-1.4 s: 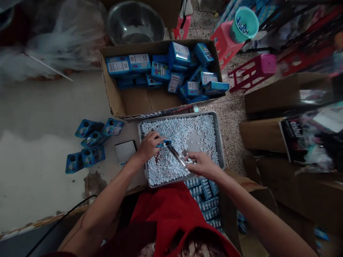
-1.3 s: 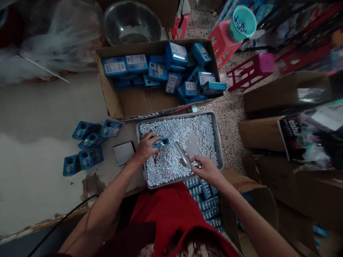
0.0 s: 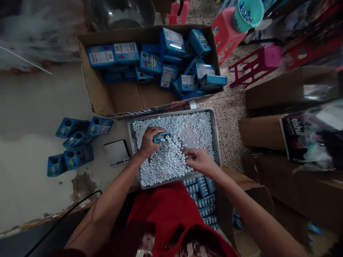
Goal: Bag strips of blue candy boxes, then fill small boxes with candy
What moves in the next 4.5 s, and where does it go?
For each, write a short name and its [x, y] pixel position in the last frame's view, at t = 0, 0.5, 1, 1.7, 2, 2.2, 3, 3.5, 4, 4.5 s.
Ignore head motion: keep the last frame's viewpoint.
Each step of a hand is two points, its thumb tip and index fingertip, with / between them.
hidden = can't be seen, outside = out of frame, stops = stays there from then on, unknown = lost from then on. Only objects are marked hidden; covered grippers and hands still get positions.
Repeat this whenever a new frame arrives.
metal scoop: [177, 149] [183, 153] [178, 151] [180, 156] [177, 154] [177, 158] [194, 148] [198, 146] [195, 142] [183, 123]
small blue candy box: [161, 137] [159, 139] [172, 141] [161, 140] [159, 143] [157, 141] [107, 146] [110, 126] stops
small blue candy box: [126, 52] [126, 52] [126, 52] [126, 52] [126, 52] [126, 52] [126, 52] [126, 52] [131, 55] [146, 127]
left hand: [159, 140]/[166, 133] [161, 142]/[161, 135] [176, 142]/[171, 134] [159, 144]/[166, 137] [156, 146]/[163, 140] [154, 146]/[160, 138] [115, 146]/[106, 142] [95, 103]/[90, 102] [134, 59]/[125, 51] [150, 133]/[147, 122]
right hand: [189, 162]/[183, 159] [194, 165]/[190, 161] [176, 160]/[175, 158] [189, 165]/[184, 162] [188, 164]/[184, 164] [191, 167]/[187, 166] [198, 158]/[198, 154] [203, 157]/[201, 154] [199, 152]/[198, 146] [191, 134]/[187, 125]

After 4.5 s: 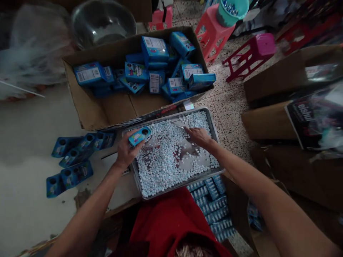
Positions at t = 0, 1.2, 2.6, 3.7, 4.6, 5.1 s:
metal scoop: [180, 126] [195, 135] [170, 158] [177, 157] [173, 157] [194, 139]
small blue candy box: [139, 136] [139, 151] [155, 147] [161, 140] [157, 146] [159, 139]
left hand: [144, 142]/[139, 131] [144, 155]/[135, 149] [152, 152]/[155, 143] [165, 142]/[158, 137] [155, 150]/[157, 142] [163, 142]/[155, 134]
right hand: [189, 136]/[184, 128] [201, 149]/[199, 143] [181, 171]/[174, 162] [180, 168]/[177, 160] [187, 170]/[178, 165] [196, 152]/[196, 146]

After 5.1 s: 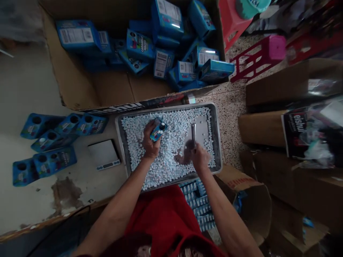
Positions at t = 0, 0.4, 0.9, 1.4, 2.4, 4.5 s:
metal scoop: [193, 136] [175, 142] [172, 144] [171, 149] [172, 143] [187, 142]
small blue candy box: [158, 131] [167, 125] [153, 132] [150, 135] [134, 144] [60, 169]
small blue candy box: [78, 36] [78, 36] [78, 36] [78, 36] [78, 36] [87, 39]
left hand: [161, 135]/[154, 125] [172, 129]/[165, 121] [154, 138]/[154, 128] [149, 140]/[151, 131] [135, 151]/[132, 143] [95, 42]/[83, 31]
right hand: [194, 149]/[194, 143] [177, 155]/[175, 147] [186, 163]/[177, 154] [185, 161]/[174, 156] [180, 156]/[177, 149] [192, 155]/[191, 148]

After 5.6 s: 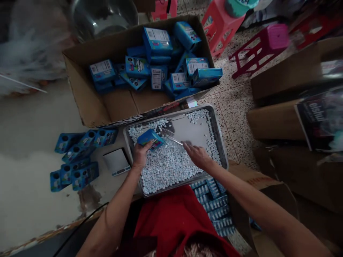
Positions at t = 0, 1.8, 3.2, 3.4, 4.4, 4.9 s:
metal scoop: [175, 141] [166, 163] [162, 161] [160, 162] [165, 170] [184, 135]
small blue candy box: [150, 138] hidden [147, 139] [148, 140] [147, 149] [148, 140]
right hand: [192, 153]/[185, 144] [176, 177]/[169, 170] [172, 178]/[166, 168] [169, 178]/[163, 168] [176, 187]/[168, 178] [184, 149]/[187, 141]

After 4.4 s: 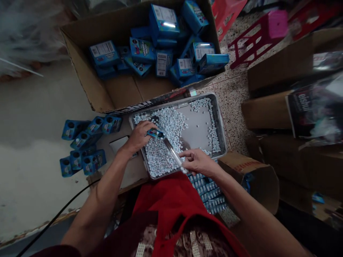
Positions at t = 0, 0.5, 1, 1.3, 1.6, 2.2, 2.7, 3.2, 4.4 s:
metal scoop: [173, 153] [187, 123] [179, 139] [181, 143] [180, 140] [179, 146] [193, 146] [192, 137] [183, 115]
small blue candy box: [155, 133] [154, 127] [168, 121] [161, 125] [163, 129] [161, 130] [155, 138] [24, 177] hidden
small blue candy box: [104, 53] [104, 53] [104, 53] [104, 53] [104, 53] [104, 53] [104, 53] [104, 53] [96, 55]
left hand: [152, 134]/[158, 129] [159, 128]/[151, 122] [172, 123]/[165, 118] [165, 127]/[161, 121] [162, 131]/[163, 125] [159, 133]/[162, 128] [154, 143]/[154, 136] [28, 181]/outside [109, 70]/[95, 53]
right hand: [185, 166]/[176, 159] [187, 136]/[189, 128] [181, 149]/[178, 143] [189, 156]/[182, 149] [191, 153]/[183, 148] [192, 159]/[182, 154] [197, 155]/[195, 150] [198, 147]/[197, 142] [189, 127]/[189, 121]

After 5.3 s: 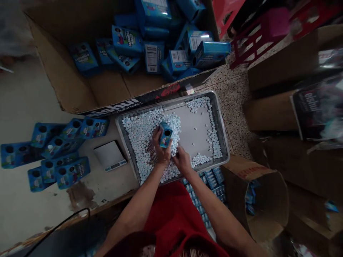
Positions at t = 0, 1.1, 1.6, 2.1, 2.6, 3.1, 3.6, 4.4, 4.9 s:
metal scoop: [176, 144] [172, 156] [184, 123] [175, 141] [171, 139] [168, 143] [171, 146] [175, 150] [177, 153]
small blue candy box: [166, 136] [153, 141] [145, 125] [154, 124] [151, 129] [150, 131] [150, 132] [154, 130] [157, 138]
left hand: [169, 139]/[159, 131] [152, 144]/[157, 134] [152, 128]/[141, 120] [159, 128]/[153, 120] [152, 134]/[156, 124] [151, 135]/[155, 125] [156, 136]/[148, 127] [152, 136]/[156, 125] [153, 144]/[159, 133]
right hand: [174, 155]/[173, 150] [186, 175]/[177, 168] [186, 139]/[187, 133] [180, 154]/[175, 147] [186, 155]/[176, 148] [184, 157]/[175, 152] unknown

